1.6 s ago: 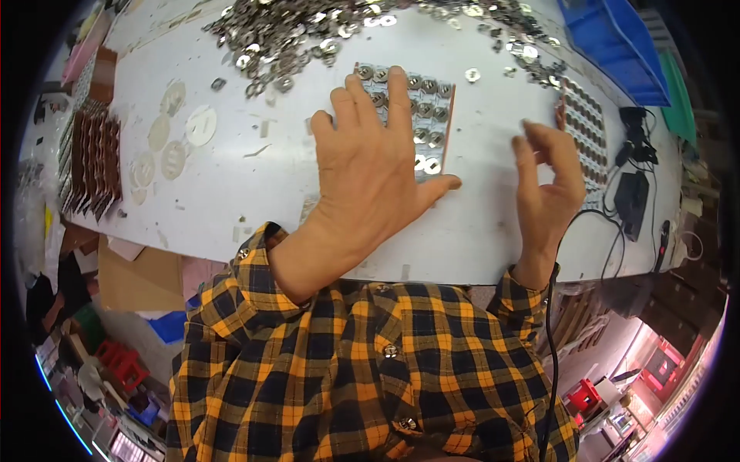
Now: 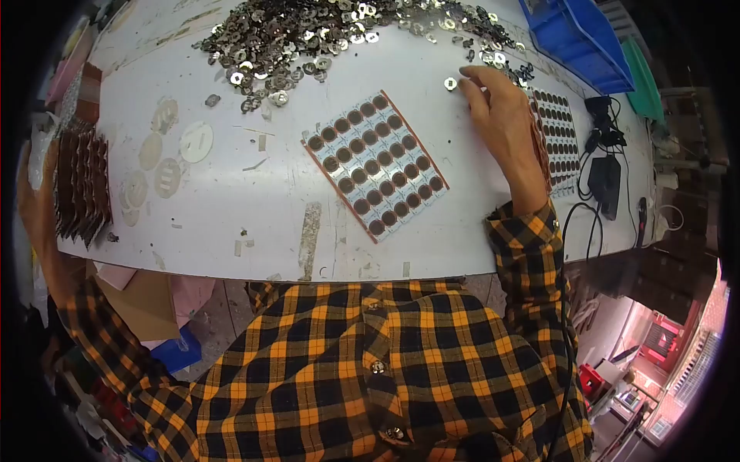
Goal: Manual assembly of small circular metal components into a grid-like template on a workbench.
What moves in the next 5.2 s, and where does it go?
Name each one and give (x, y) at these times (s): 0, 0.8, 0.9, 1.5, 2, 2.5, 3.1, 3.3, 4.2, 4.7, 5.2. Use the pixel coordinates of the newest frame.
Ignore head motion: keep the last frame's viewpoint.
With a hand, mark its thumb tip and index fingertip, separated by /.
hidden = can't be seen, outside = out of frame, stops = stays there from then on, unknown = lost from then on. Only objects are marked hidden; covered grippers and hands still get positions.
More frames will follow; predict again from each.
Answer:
light blue circuit board panel with dark round pads: (376, 166) (426, 154) (431, 157) (424, 161) (395, 159) stops
round metal battery clip: (451, 83) (419, 98) (402, 107) (378, 122) (380, 118) (342, 140) stops
round metal battery clip: hidden hidden hidden hidden hidden hidden hidden hidden (420, 67) (427, 134) (430, 231)
left hand: (64, 161)/(44, 151) (425, 231)/(431, 172) (427, 234)/(432, 174) (423, 239)/(434, 180) (424, 236)/(433, 184) (411, 222)/(415, 169) (409, 240)/(403, 187) (408, 236)/(399, 194) (409, 243)/(410, 189) (414, 188)/(432, 153) (414, 231)/(433, 214)
right hand: (467, 89)/(470, 77) (428, 90)/(419, 82) (410, 104)/(397, 98) (399, 125)/(390, 120) (400, 128)/(396, 119) (411, 86)/(402, 71) (459, 46)/(454, 31) (479, 70)/(475, 57) (424, 65)/(418, 54) (427, 160)/(416, 155) (435, 227)/(425, 233)

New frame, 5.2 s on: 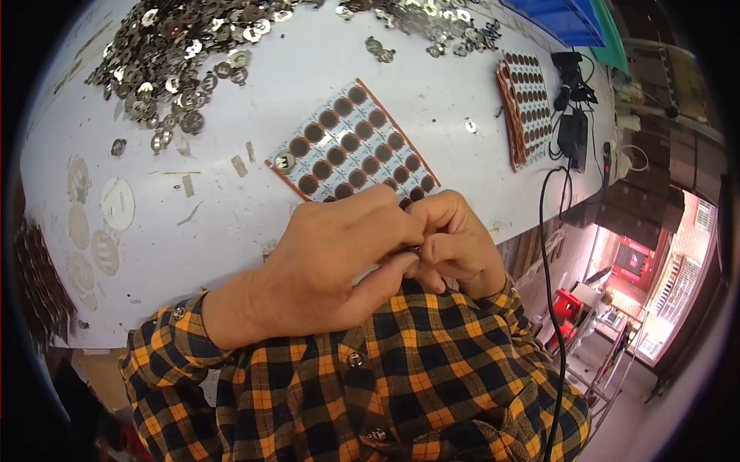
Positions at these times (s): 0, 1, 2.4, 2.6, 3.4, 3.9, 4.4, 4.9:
round metal battery clip: (413, 248) (304, 149) stops
round metal battery clip: (385, 55) (385, 55) (386, 55) (394, 57) (389, 94) (338, 136) (313, 141) (319, 136)
left hand: (397, 255)/(418, 238) (386, 243)/(392, 204) (389, 246)/(388, 212) (386, 245)/(385, 213) (384, 244)/(383, 214) (395, 243)/(392, 210) (391, 247)/(391, 207) (388, 244)/(388, 211)
right hand: (419, 245)/(407, 250) (334, 139)/(322, 125) (399, 59)/(403, 49) (414, 50)/(412, 63) (410, 77)/(399, 87) (356, 116)/(332, 101) (340, 126)/(316, 117) (342, 132)/(328, 99)

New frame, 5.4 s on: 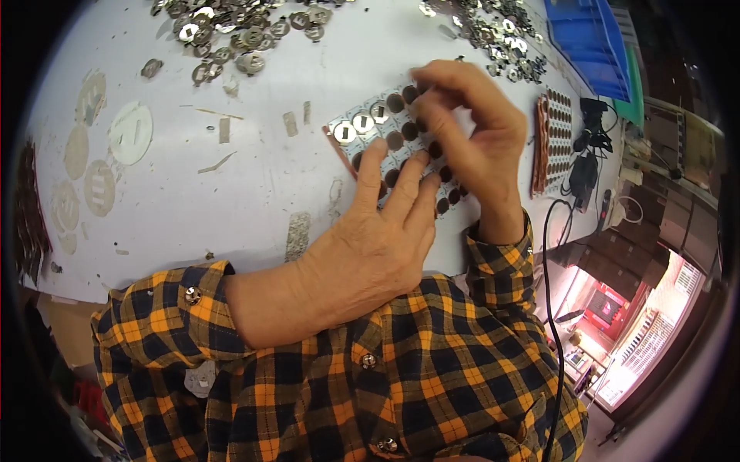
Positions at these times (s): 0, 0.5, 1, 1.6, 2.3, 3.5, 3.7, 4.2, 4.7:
round metal battery clip: hidden (462, 71) (438, 83) (402, 102) (396, 101) stops
right hand: (425, 102)/(422, 72) (472, 68)/(469, 57) (456, 66)/(463, 67) (410, 108)/(404, 92) (434, 71)/(430, 63) (429, 91)/(416, 67) (431, 95)/(415, 79) (424, 91)/(417, 71) (423, 97)/(417, 79)

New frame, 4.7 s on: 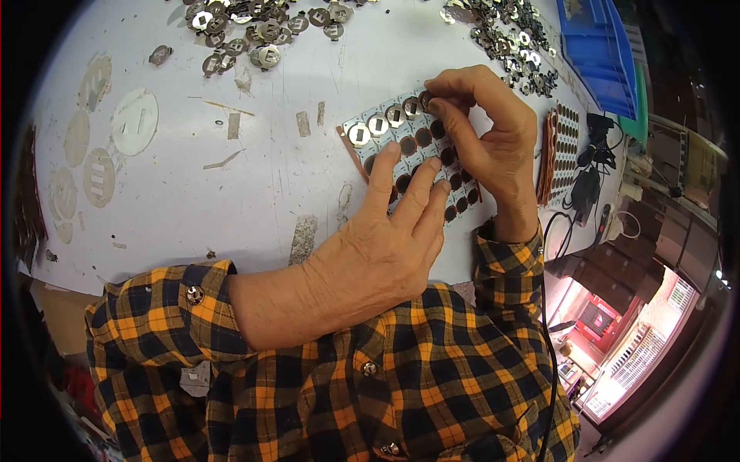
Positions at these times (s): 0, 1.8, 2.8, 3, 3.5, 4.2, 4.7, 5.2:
round metal battery clip: hidden (468, 115) (468, 115) (468, 115) (468, 115) (463, 103) (445, 96) (445, 95)
round metal battery clip: hidden (462, 87) (496, 108) (497, 110) hidden hidden hidden hidden
left hand: (417, 250)/(423, 216) (410, 245)/(415, 214) (403, 246)/(417, 208) (403, 247)/(416, 212) (399, 249)/(414, 213) (414, 245)/(415, 217) (418, 247)/(420, 218) (418, 253)/(421, 220)
right hand: (439, 106)/(435, 87) (472, 89)/(469, 69) (519, 101)/(521, 87) (501, 112)/(502, 100) (484, 123)/(484, 101) (476, 106)/(458, 91) (456, 90)/(446, 83) (449, 100)/(448, 88)

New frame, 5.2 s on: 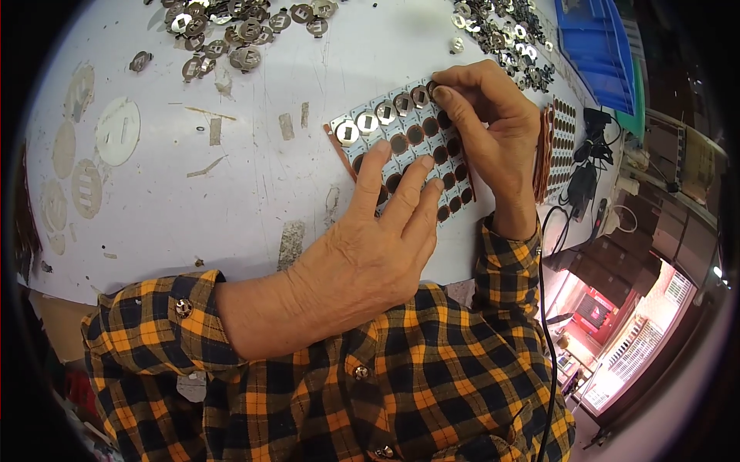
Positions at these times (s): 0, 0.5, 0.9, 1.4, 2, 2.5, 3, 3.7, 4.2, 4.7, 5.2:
light blue circuit board panel with dark round pads: (406, 155) (406, 155) (406, 155) (406, 137) (405, 143) (408, 143) (415, 145) stops
round metal battery clip: (435, 90) (437, 91) (442, 71) (442, 71) (442, 71) (442, 71) (442, 71) (441, 67) (439, 119) (443, 150) (433, 139)
round metal battery clip: (457, 46) (457, 46) (462, 52) (444, 120) (384, 131) (373, 141) (373, 137) (366, 131) stops
left hand: (410, 253)/(413, 219) (408, 251)/(414, 214) (410, 239)/(415, 208) (410, 226)/(424, 191) (406, 246)/(420, 204) (401, 247)/(416, 210) (402, 248)/(411, 215) (403, 240)/(418, 205) (406, 125)/(422, 103) (423, 164)/(427, 163) (413, 162)/(403, 171)
right hand: (439, 95)/(438, 82) (444, 95)/(440, 80) (461, 58)/(467, 42) (453, 117)/(455, 102) (405, 133)/(395, 117) (385, 139)/(383, 120) (389, 142)/(378, 126) (438, 81)/(447, 64) (461, 119)/(447, 101) (460, 129)/(443, 122) (450, 140)/(446, 128)

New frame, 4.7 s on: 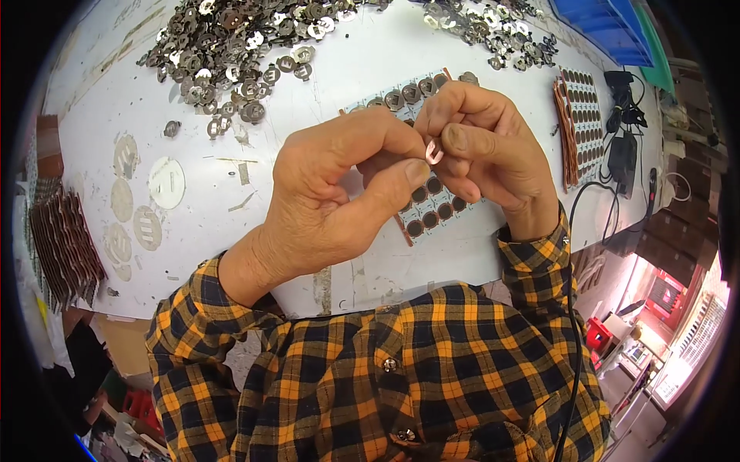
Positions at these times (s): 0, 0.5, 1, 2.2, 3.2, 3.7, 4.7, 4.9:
round metal battery clip: (434, 151) (432, 148) (430, 145) (453, 80) (435, 79) (418, 85) stops
round metal battery clip: (468, 80) (468, 80) (468, 80) hidden hidden (469, 81) (418, 127) (412, 128)
left hand: (416, 168)/(420, 167) (410, 169)/(402, 178) (412, 154)/(412, 156) (423, 233)/(445, 193) (434, 227)/(448, 196) (426, 230)/(447, 193) (401, 127)/(411, 129) (401, 128)/(403, 127)
right hand: (447, 127)/(434, 125) (442, 140)/(440, 130) (438, 125)/(431, 119) (457, 78)/(450, 67) (452, 87)/(443, 76) (474, 85)/(474, 76) (431, 142)/(424, 110) (416, 157)/(411, 101)

